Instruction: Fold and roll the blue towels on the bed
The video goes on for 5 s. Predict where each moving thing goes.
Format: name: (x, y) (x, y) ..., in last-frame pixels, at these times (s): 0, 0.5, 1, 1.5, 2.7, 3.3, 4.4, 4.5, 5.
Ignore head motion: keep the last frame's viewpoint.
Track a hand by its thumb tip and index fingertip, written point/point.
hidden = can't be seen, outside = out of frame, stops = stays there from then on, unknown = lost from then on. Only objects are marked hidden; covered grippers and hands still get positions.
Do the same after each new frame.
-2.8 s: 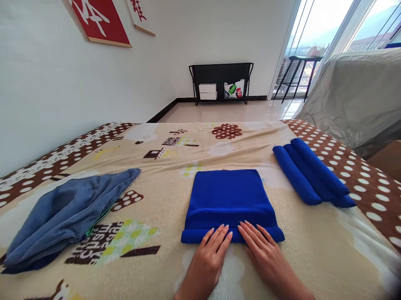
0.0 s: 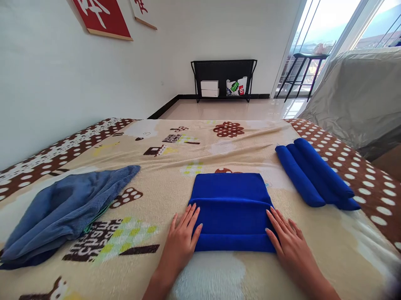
royal blue towel: (231, 212) (231, 212) (229, 205) (229, 203) (229, 202) (229, 200) (228, 218) stops
left hand: (199, 225)/(201, 208) (182, 256)/(197, 242) (193, 229)/(200, 224) (204, 231)/(210, 213) (200, 209)/(201, 196) (192, 225)/(203, 215) (199, 240)/(203, 221) (216, 244)/(223, 224) (196, 233)/(199, 216)
right hand: (266, 233)/(266, 212) (284, 255)/(273, 241) (271, 227)/(262, 224) (256, 232)/(251, 214) (261, 212)/(261, 197) (271, 222)/(261, 216) (265, 235)/(259, 217) (250, 239)/(241, 221) (259, 226)/(255, 211)

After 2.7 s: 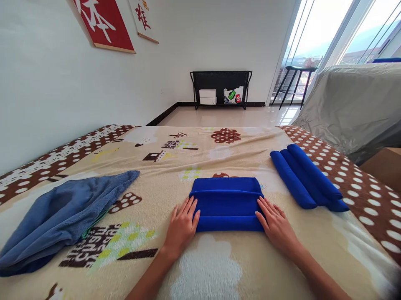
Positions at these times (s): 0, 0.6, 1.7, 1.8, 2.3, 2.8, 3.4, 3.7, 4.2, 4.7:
royal blue towel: (227, 205) (227, 203) (226, 221) (226, 221) (227, 220) (227, 218) (227, 217) (226, 228) stops
left hand: (199, 212)/(200, 199) (191, 229)/(201, 218) (198, 242)/(202, 224) (214, 246)/(221, 226) (195, 236)/(198, 219) (198, 222)/(197, 207) (189, 242)/(201, 228) (186, 242)/(196, 239) (213, 233)/(212, 216) (186, 246)/(196, 232)
right hand: (257, 215)/(257, 200) (267, 225)/(257, 218) (262, 237)/(255, 219) (247, 241)/(238, 223) (256, 229)/(252, 213) (255, 219)/(253, 203) (267, 236)/(257, 226) (268, 238)/(260, 236) (242, 236)/(242, 215) (269, 246)/(260, 231)

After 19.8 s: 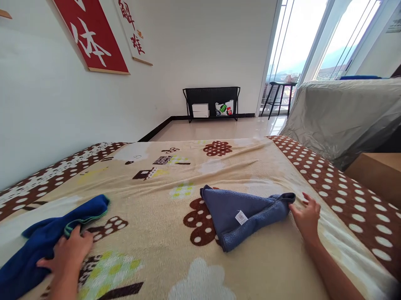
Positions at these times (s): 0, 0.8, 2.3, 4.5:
grey-blue towel: (244, 213) (251, 221) (218, 178) (220, 246)
blue towel with green trim: (60, 242) (51, 242) stops
right hand: (289, 202)/(298, 194) (228, 200)/(236, 209) (316, 179)/(310, 179) (315, 203)/(307, 206)

